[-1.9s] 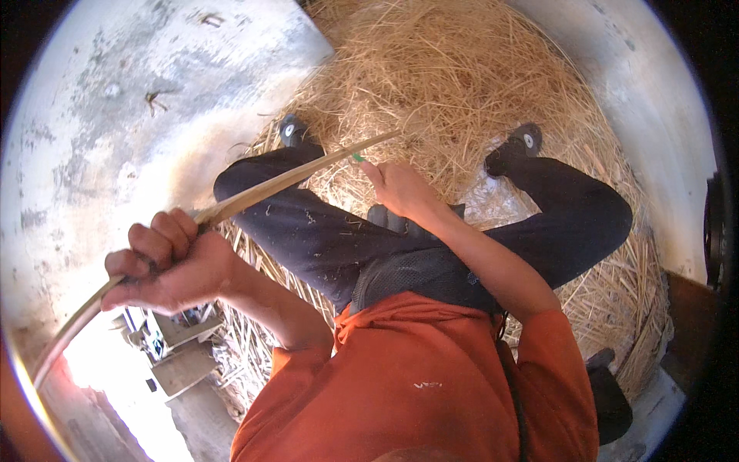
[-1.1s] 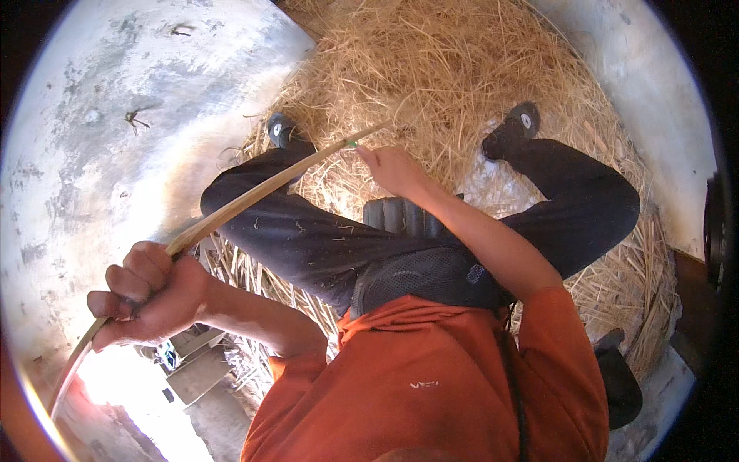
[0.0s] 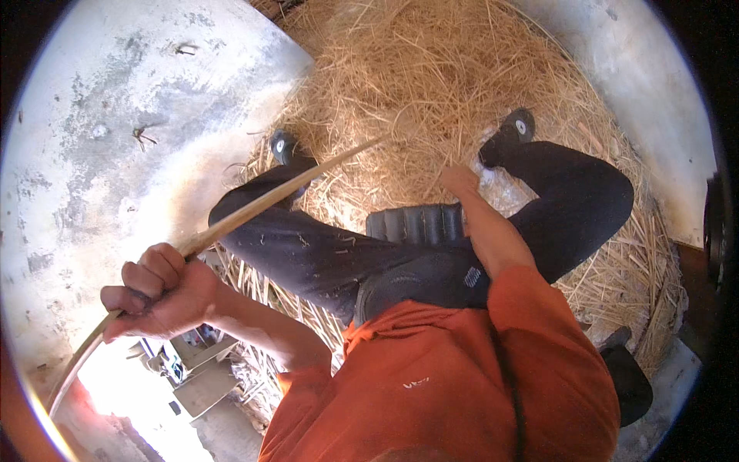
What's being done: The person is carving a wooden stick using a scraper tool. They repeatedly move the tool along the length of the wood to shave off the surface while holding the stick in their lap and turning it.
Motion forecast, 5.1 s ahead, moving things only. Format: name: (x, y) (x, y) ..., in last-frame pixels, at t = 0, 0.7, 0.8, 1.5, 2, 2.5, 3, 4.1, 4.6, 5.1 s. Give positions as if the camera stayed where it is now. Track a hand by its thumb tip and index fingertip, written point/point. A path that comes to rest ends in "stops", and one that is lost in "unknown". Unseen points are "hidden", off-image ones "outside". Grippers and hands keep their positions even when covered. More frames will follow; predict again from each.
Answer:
long wooden stick: (210, 236) (219, 254) (221, 253) (221, 250) (217, 247) (213, 247) (208, 258) (210, 252) (214, 254) (218, 256)
green-handled scraper knife: (374, 163) (350, 187) (351, 185) (378, 165) (386, 162) (376, 164) (320, 202) (360, 171) (327, 209) (386, 165)
left hand: (105, 341)/(140, 302) (124, 354)/(165, 335) (126, 338)/(171, 336) (121, 352)/(164, 332) (121, 369)/(151, 320) (121, 361)/(149, 318) (127, 371)/(151, 320) (123, 368)/(149, 318) unknown
right hand: (427, 167)/(440, 168) (356, 202)/(371, 202) (360, 199)/(374, 202) (389, 172)/(398, 183) (391, 169)/(399, 178) (382, 168)/(397, 183) (334, 212)/(350, 226) (366, 181)/(382, 192) (341, 217)/(361, 226) (391, 175)/(405, 187)

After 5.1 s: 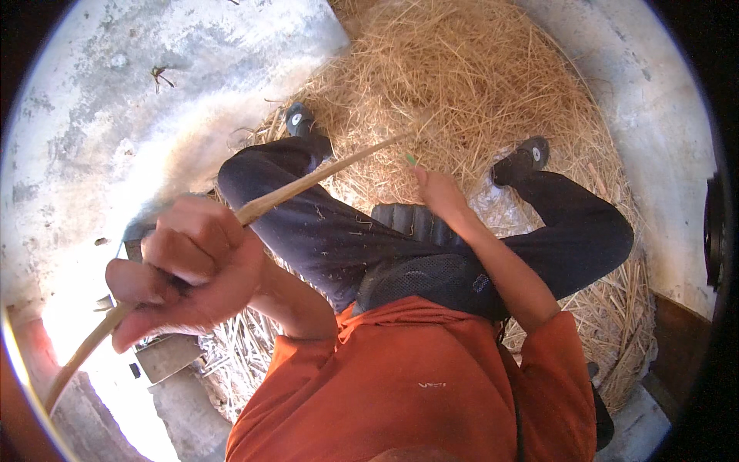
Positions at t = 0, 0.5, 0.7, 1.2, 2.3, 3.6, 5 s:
long wooden stick: (259, 207) (244, 201) (261, 204) (254, 197) (261, 201) (269, 213) (268, 211)
green-handled scraper knife: (411, 159) (413, 157) (393, 161) hidden (375, 179) (369, 174) (407, 153)
left hand: (125, 349)/(163, 291) (102, 326)/(148, 269) (113, 343)/(163, 281) (99, 319)/(151, 258) (103, 334)/(157, 269) (129, 359)/(170, 295) (115, 349)/(167, 285)
right hand: (415, 170)/(423, 185) (419, 167)/(425, 184) (400, 161)/(410, 191) (443, 168)/(453, 182) (384, 189)/(391, 205) (377, 185)/(390, 202) (407, 158)/(417, 172)

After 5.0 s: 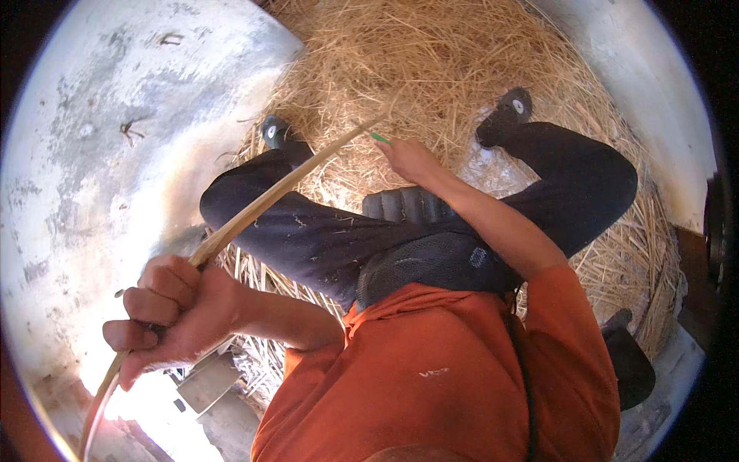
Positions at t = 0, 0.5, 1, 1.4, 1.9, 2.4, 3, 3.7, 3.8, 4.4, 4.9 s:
long wooden stick: (218, 240) (213, 245) (210, 242) (211, 255) (217, 257) (219, 244) (219, 251) (238, 266) (229, 263) (236, 263) (230, 261)
green-handled scraper knife: (379, 137) (388, 133) (396, 128) (322, 159) (332, 182) (352, 170) (352, 164) (311, 216) (313, 208) (345, 194) (341, 179)
left hand: (118, 380)/(149, 323) (121, 375)/(147, 326) (120, 369)/(148, 321) (136, 396)/(158, 345) (133, 383)/(171, 348) (141, 392)/(162, 334) (142, 394)/(165, 337) (162, 422)/(189, 365) (154, 414)/(188, 362) (161, 421)/(183, 358) (156, 415)/(180, 356)
right hand: (379, 143)/(395, 154) (417, 131)/(428, 141) (392, 133)/(408, 140) (335, 167)/(353, 184) (341, 193)/(361, 204) (358, 178)/(377, 193) (364, 167)/(384, 185) (322, 231)/(346, 239) (323, 228)/(348, 234) (353, 202)/(371, 218) (349, 185)/(375, 204)

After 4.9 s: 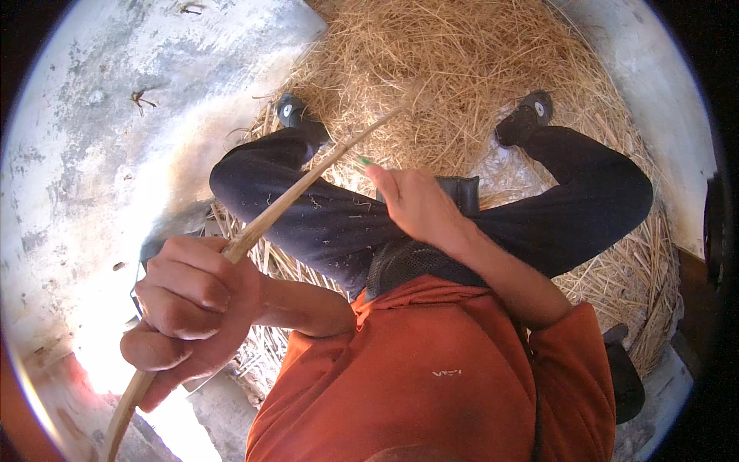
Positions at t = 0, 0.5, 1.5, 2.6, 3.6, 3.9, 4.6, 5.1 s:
long wooden stick: (247, 238) (235, 228) (226, 228) (227, 235) (237, 270) (249, 273) (257, 272) (255, 258)
green-handled scraper knife: (364, 161) (370, 143) (407, 120) (425, 112) (333, 204) (355, 192) (371, 164) (371, 161)
left hand: (153, 408)/(184, 343) (142, 392)/(170, 326) (135, 377)/(162, 318) (136, 374)/(167, 317) (186, 416)/(208, 352) (193, 430)/(221, 360) (206, 426)/(218, 359) (194, 416)/(213, 351)
right hand: (373, 168)/(396, 190) (379, 151)/(407, 176) (410, 128)/(426, 153) (430, 115)/(441, 129) (345, 219)/(370, 226) (368, 197)/(388, 206) (379, 171)/(402, 184) (376, 173)/(399, 186)

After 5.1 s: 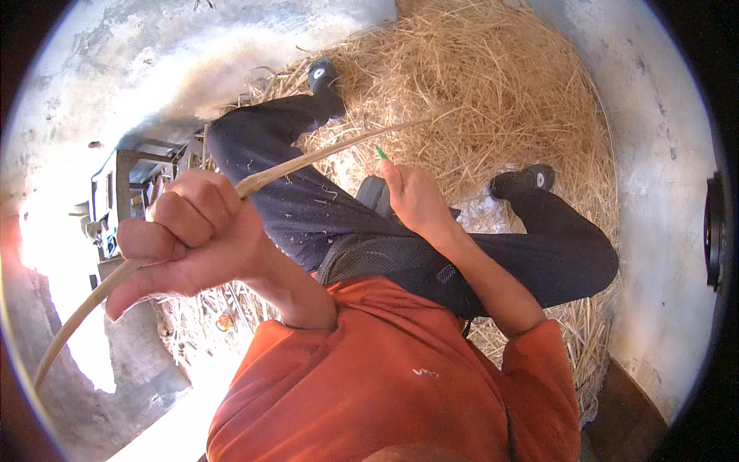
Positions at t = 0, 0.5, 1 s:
long wooden stick: (257, 180) (266, 172) (300, 145)
green-handled scraper knife: (381, 154) (376, 158) (402, 135)
left hand: (123, 314)/(174, 251) (108, 295)/(171, 239) (88, 304)/(173, 219)
right hand: (382, 165)/(393, 187) (385, 166)/(396, 189) (404, 146)/(416, 181)

